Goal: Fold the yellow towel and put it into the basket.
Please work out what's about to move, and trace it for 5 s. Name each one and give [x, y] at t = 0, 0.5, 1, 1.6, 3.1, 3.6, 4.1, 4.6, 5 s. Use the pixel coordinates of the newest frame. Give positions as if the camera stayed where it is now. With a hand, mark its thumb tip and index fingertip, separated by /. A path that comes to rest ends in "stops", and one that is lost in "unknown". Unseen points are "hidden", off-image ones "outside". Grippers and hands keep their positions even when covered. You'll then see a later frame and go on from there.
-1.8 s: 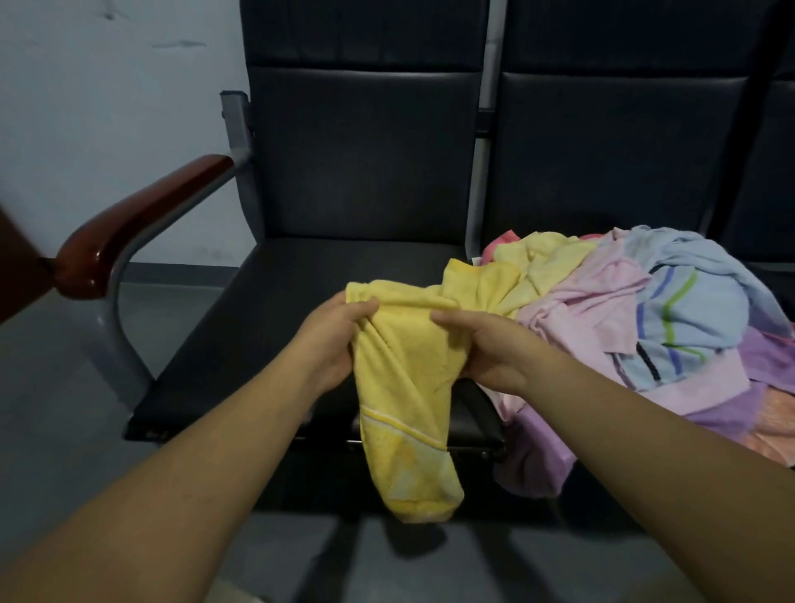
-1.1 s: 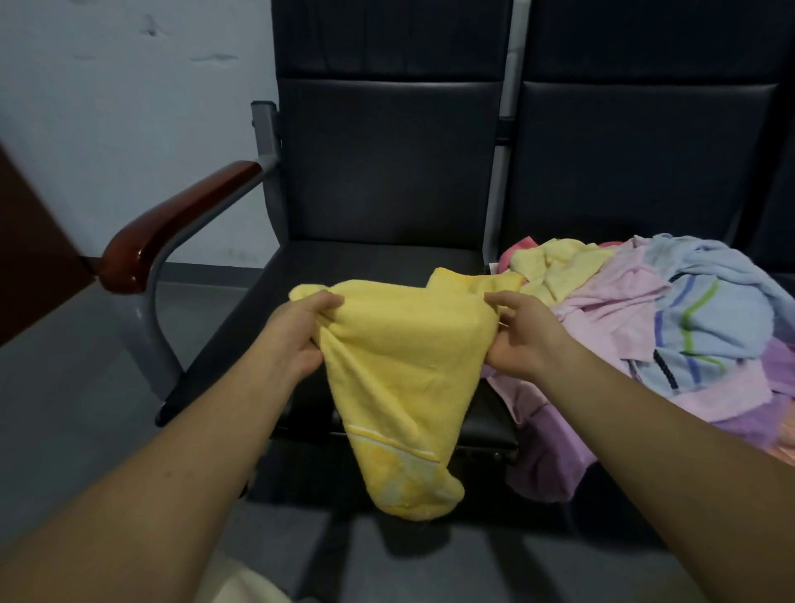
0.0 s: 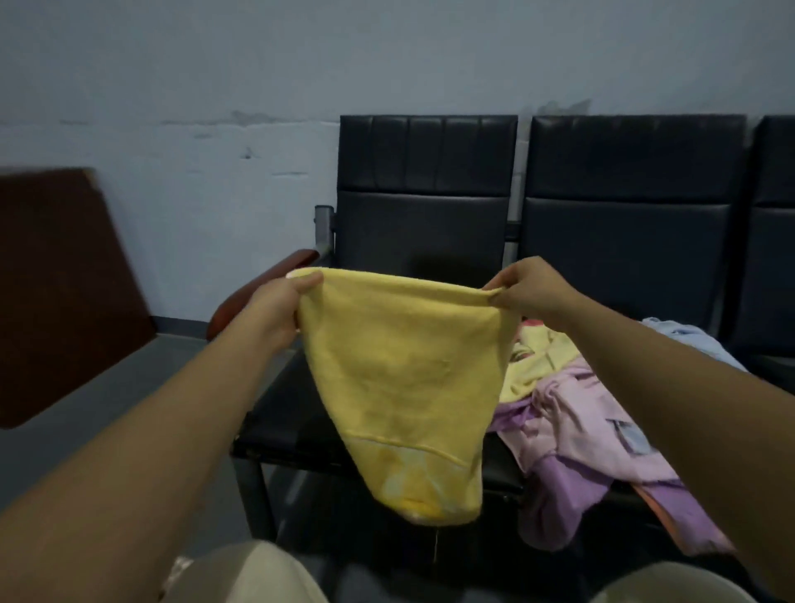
bright yellow towel with patterned border: [407, 379] [384, 367] [396, 352] [393, 238] [380, 394] [368, 405] [361, 401] [371, 406] [374, 407]
left hand: [326, 271]/[321, 274] [305, 243]/[298, 248] [291, 243]/[288, 256] [310, 175]/[302, 174] [297, 353]/[296, 360] [316, 382]/[291, 393] [302, 388]/[303, 385] [351, 357]/[345, 366] [354, 399]/[352, 369]
right hand: [486, 296]/[479, 296] [518, 277]/[517, 277] [502, 258]/[500, 251] [499, 172]/[495, 165] [445, 337]/[450, 334] [379, 389]/[387, 376] [362, 413]/[372, 386] [376, 358]/[364, 385] [368, 394]/[379, 359]

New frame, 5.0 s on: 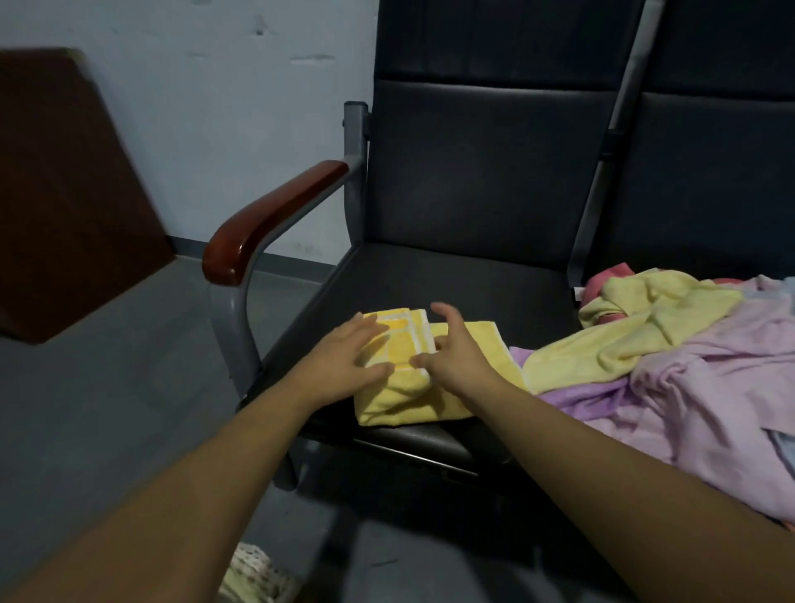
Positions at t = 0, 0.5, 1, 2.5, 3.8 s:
bright yellow towel with patterned border: [416, 375] [419, 371] [389, 378] [186, 328] outside
left hand: [390, 365]/[389, 323] [367, 347]/[345, 333] [381, 327]/[366, 337] [158, 299]/[172, 289] outside
right hand: [409, 359]/[425, 313] [411, 382]/[406, 354] [393, 379]/[382, 356] [195, 281]/[217, 296] outside/[156, 602]

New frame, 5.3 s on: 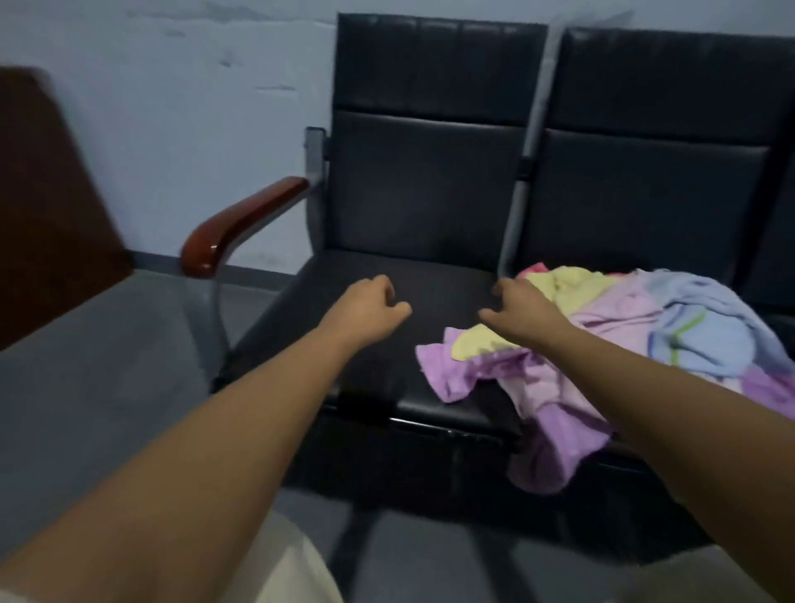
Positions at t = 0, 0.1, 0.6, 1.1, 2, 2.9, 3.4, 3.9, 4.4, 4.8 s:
pale yellow towel: [559, 292] [559, 292] [561, 290] [543, 284] [461, 340] [454, 337] [458, 341] [449, 323] [437, 309] [437, 257]
left hand: [405, 306]/[390, 302] [440, 328]/[429, 324] [472, 344]/[474, 346] [481, 312]/[473, 296] [414, 325]/[410, 339] [424, 309]/[421, 312] [404, 305]/[402, 306] [374, 263]/[377, 265] [323, 196]/[333, 201] [268, 91]/[301, 119]
right hand: [476, 311]/[494, 301] [510, 333]/[527, 318] [535, 338]/[528, 328] [500, 298]/[499, 293] [456, 336]/[459, 335] [462, 307]/[462, 307] [474, 318]/[473, 319] [519, 278]/[503, 282] [516, 226]/[507, 227] [578, 131]/[552, 166]

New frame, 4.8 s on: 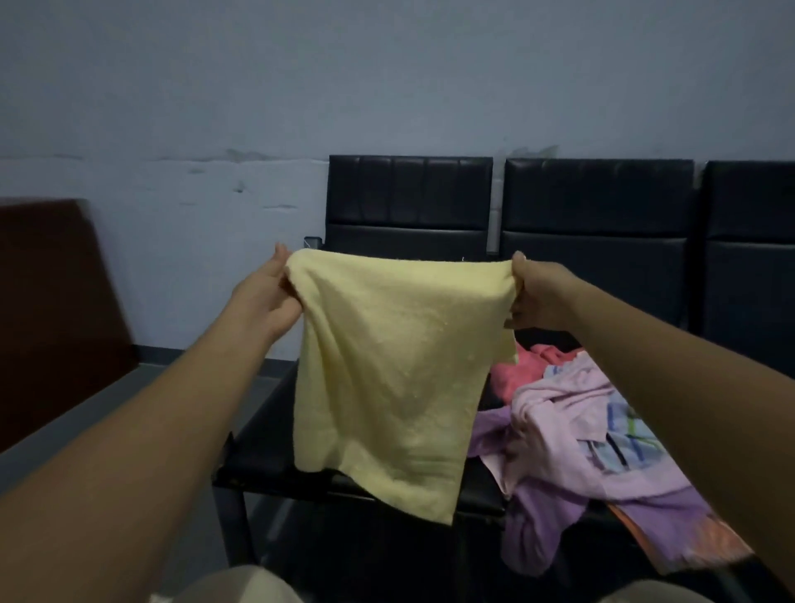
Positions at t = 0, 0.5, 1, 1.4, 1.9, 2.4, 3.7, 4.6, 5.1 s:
pale yellow towel: [397, 367] [375, 400] [388, 398] [375, 387] [378, 281] [367, 395] [364, 419] [362, 424] [379, 432]
left hand: [285, 244]/[307, 258] [285, 314]/[285, 330] [282, 307]/[280, 285] [285, 283]/[289, 282] [283, 222]/[291, 210] [270, 354]/[273, 350] [282, 379]/[279, 381] [298, 424]/[286, 428] [366, 394]/[354, 406]
right hand: [510, 256]/[496, 279] [483, 297]/[471, 306] [477, 310]/[474, 313] [464, 309]/[465, 289] [469, 222]/[468, 218] [455, 360]/[455, 357] [426, 365]/[431, 365] [341, 450]/[343, 424] [376, 401]/[378, 417]

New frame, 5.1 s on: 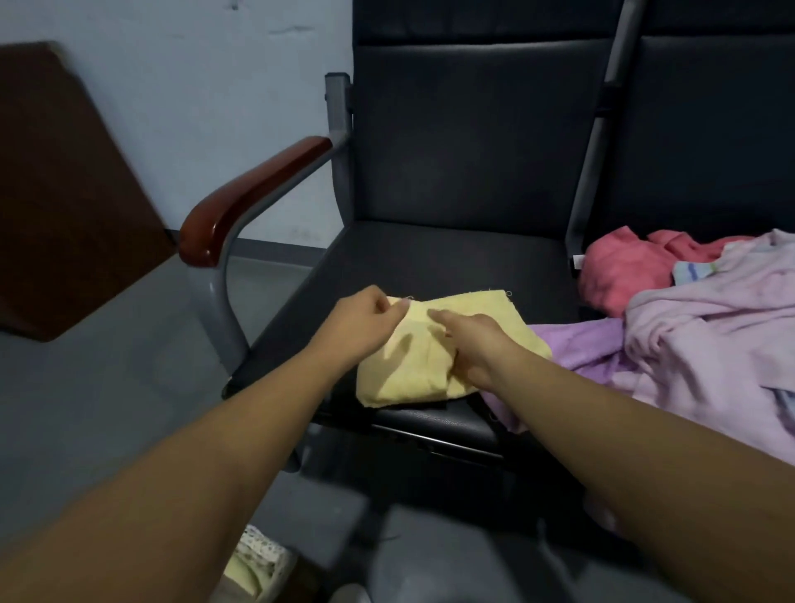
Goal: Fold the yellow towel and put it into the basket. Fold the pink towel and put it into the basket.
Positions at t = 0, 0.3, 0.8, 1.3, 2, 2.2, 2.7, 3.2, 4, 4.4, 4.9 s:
pale yellow towel: [429, 351] [434, 349] [430, 346] [360, 359] [410, 353] [395, 340] [55, 339] outside outside outside outside
left hand: [411, 300]/[393, 315] [371, 322]/[352, 341] [375, 334]/[371, 339] [354, 296]/[344, 293] [403, 322]/[392, 333] [396, 305]/[392, 307] [153, 282]/[158, 270] outside outside outside outside
right hand: [425, 309]/[428, 329] [424, 314]/[438, 291] [413, 359]/[414, 335] [386, 290]/[368, 333] [436, 317]/[438, 332] [433, 302]/[427, 319] [205, 265]/[207, 268] [32, 536]/[41, 527] outside outside outside

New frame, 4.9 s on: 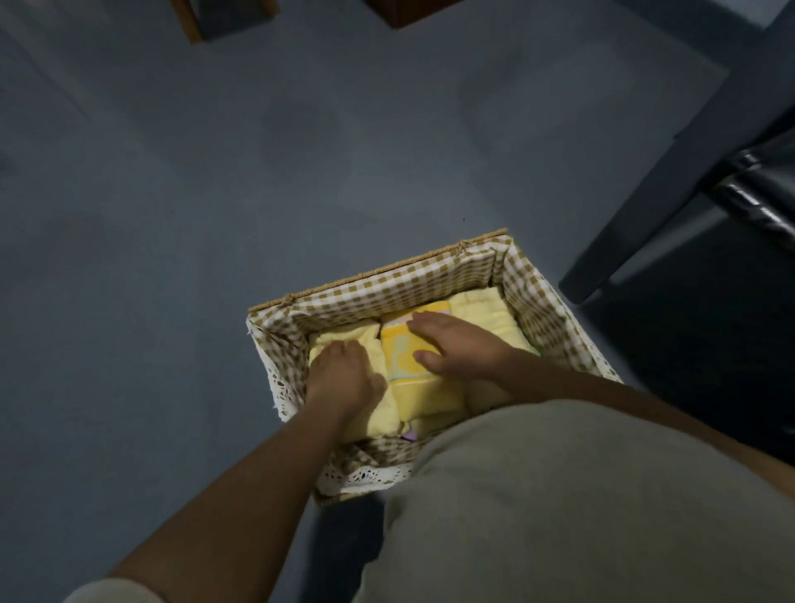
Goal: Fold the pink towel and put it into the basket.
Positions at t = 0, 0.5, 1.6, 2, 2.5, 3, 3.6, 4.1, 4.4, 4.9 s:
pale yellow towel: [363, 383] [352, 442] hidden hidden hidden hidden hidden hidden hidden hidden
left hand: [379, 374]/[351, 345] [633, 88]/[608, 70] outside outside unknown
right hand: [416, 355]/[409, 320] outside outside unknown

